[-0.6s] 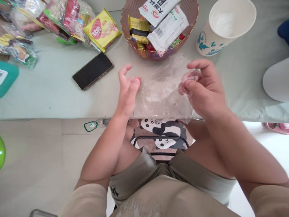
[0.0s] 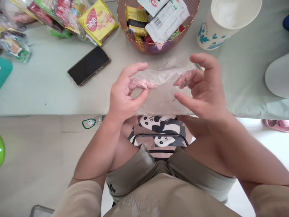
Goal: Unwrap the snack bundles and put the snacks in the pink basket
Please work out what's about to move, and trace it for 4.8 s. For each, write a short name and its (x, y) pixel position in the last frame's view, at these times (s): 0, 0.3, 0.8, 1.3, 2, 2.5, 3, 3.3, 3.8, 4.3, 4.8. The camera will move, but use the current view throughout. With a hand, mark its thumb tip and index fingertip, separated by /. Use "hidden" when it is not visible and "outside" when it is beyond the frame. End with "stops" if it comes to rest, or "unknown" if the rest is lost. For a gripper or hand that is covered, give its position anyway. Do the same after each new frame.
clear plastic wrap sheet: (160, 84) (171, 85) (172, 92) (156, 87) (154, 80) (155, 79) (155, 80) (163, 93) (163, 93) (162, 93) (159, 85)
left hand: (151, 86)/(147, 67) (155, 86)/(146, 70) (164, 77)/(172, 64) (136, 68)/(148, 68) unknown
right hand: (173, 92)/(180, 59) (190, 80)/(203, 43) (200, 62)/(201, 34) (171, 84)/(186, 47) (182, 68)/(185, 55) (171, 79)/(173, 85) (168, 90)/(176, 75) (181, 69)/(181, 62) (171, 78)/(178, 65) (174, 74)/(178, 81) (165, 87)/(171, 94)

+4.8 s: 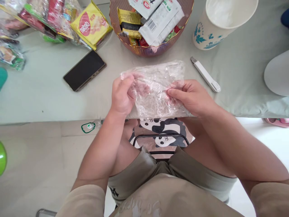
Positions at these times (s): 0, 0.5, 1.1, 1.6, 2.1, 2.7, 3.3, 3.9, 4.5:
clear plastic wrap sheet: (156, 89) (160, 81) (160, 82) (157, 90) (157, 89) (163, 106) (155, 90) (160, 97) (162, 95)
left hand: (135, 73)/(142, 80) (150, 87)/(149, 86) (143, 80)/(141, 81) (139, 80)/(137, 85) (139, 82)/(141, 82) (155, 101)/(156, 80) (144, 79)/(135, 63) (160, 98)/(162, 86) (165, 95)/(161, 84)
right hand: (162, 92)/(168, 98) (168, 85)/(166, 82) (173, 81)/(170, 76) (171, 85)/(171, 83) (171, 83)/(171, 89) (159, 99)/(153, 102) (154, 108)/(152, 101) (157, 108)/(156, 103) (163, 88)/(168, 92)

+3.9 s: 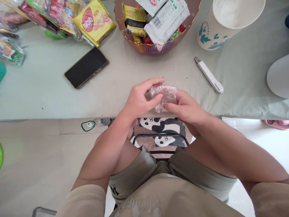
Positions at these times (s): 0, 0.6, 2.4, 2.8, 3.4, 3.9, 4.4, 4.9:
clear plastic wrap sheet: (164, 96) (165, 95) (231, 16) hidden hidden hidden hidden (230, 12)
yellow Nabati wafer packet: (94, 22) (94, 22) (94, 22) (94, 22) (94, 22) (100, 36) (136, 94) (159, 77)
white utility knife: (210, 75) (210, 75) (210, 75) (210, 75) (210, 75) (210, 75) (210, 75) (205, 72)
left hand: (164, 97)/(166, 85) (169, 94)/(164, 83) (167, 93)/(169, 86) (166, 93)/(168, 90) (122, 68)/(126, 67) (109, 67)/(115, 71) (114, 70)/(137, 78) (161, 81)/(147, 56)
right hand: (160, 107)/(160, 102) (167, 87)/(171, 91) (228, 13)/(231, 5) (202, 13)/(201, 23) outside (107, 31)/(103, 28) (140, 89)/(139, 87) (204, 76)/(208, 65)

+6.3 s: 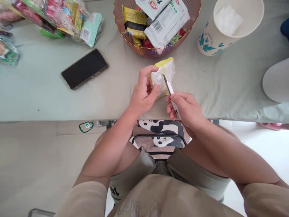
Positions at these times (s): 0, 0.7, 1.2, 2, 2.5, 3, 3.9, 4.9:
yellow Nabati wafer packet: (163, 77) (149, 75) (136, 69) (164, 96) (165, 95) (156, 87) (154, 91) (164, 103)
white utility knife: (171, 93) (165, 100) (163, 103) (210, 85) stops
clear plastic wrap sheet: hidden hidden hidden hidden (171, 90) (169, 94) (147, 124) (158, 126)
left hand: (160, 87)/(156, 71) (147, 82)/(139, 65) (130, 71)/(116, 58) (160, 86)/(160, 81) (160, 89)/(163, 81) (152, 77)/(149, 72) (154, 86)/(144, 64) (166, 114)/(169, 78)
right hand: (165, 95)/(166, 103) (161, 103)/(163, 111) (159, 107)/(162, 114) (179, 89)/(178, 80) (173, 94)/(173, 90) (177, 100)/(175, 102) (173, 105)/(176, 103) (176, 92)/(176, 97)

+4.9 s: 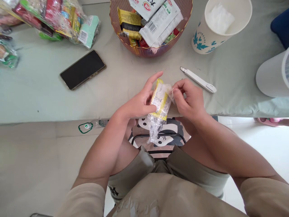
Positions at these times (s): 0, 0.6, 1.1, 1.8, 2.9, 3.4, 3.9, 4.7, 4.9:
yellow Nabati wafer packet: (160, 101) (162, 99) (163, 102) (157, 104) (155, 88) (162, 89) (162, 90) (164, 90) (165, 93)
clear plastic wrap sheet: (156, 124) (177, 78) (179, 81) (176, 83) (169, 93) (177, 92) (167, 101) (164, 107) (164, 109)
left hand: (163, 110)/(165, 76) (160, 107)/(162, 76) (158, 109)/(165, 83) (155, 93)/(161, 86) (149, 80)/(147, 71) (165, 99)/(152, 106) (133, 101)/(131, 105) (135, 113)/(133, 100) (134, 114)/(130, 108)
right hand: (172, 90)/(172, 94) (192, 69)/(185, 74) (194, 68)/(183, 76) (196, 72)/(190, 73) (185, 90)/(179, 89) (190, 96)/(182, 97) (197, 93)/(191, 95) (193, 102)/(187, 88) (194, 103)/(188, 92)

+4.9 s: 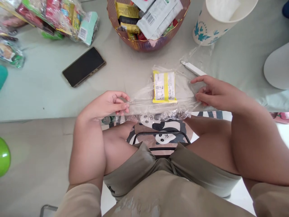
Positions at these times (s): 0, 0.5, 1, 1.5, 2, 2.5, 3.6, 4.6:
clear plastic wrap sheet: (163, 104) (169, 104) (165, 92) (163, 91) (161, 87) (164, 86) (178, 87) (178, 89)
left hand: (133, 109)/(129, 104) (155, 100)/(147, 89) (146, 66)/(142, 87) (125, 83)/(125, 93) (121, 63)/(122, 77) (131, 67)/(122, 61) (167, 97)/(169, 86) (167, 98)/(168, 86)
right hand: (196, 97)/(189, 87) (198, 98)/(188, 89) (189, 73)/(189, 58) (195, 75)/(196, 60) (193, 74)/(194, 59) (192, 74)/(192, 59) (190, 116)/(187, 101) (204, 130)/(202, 134)

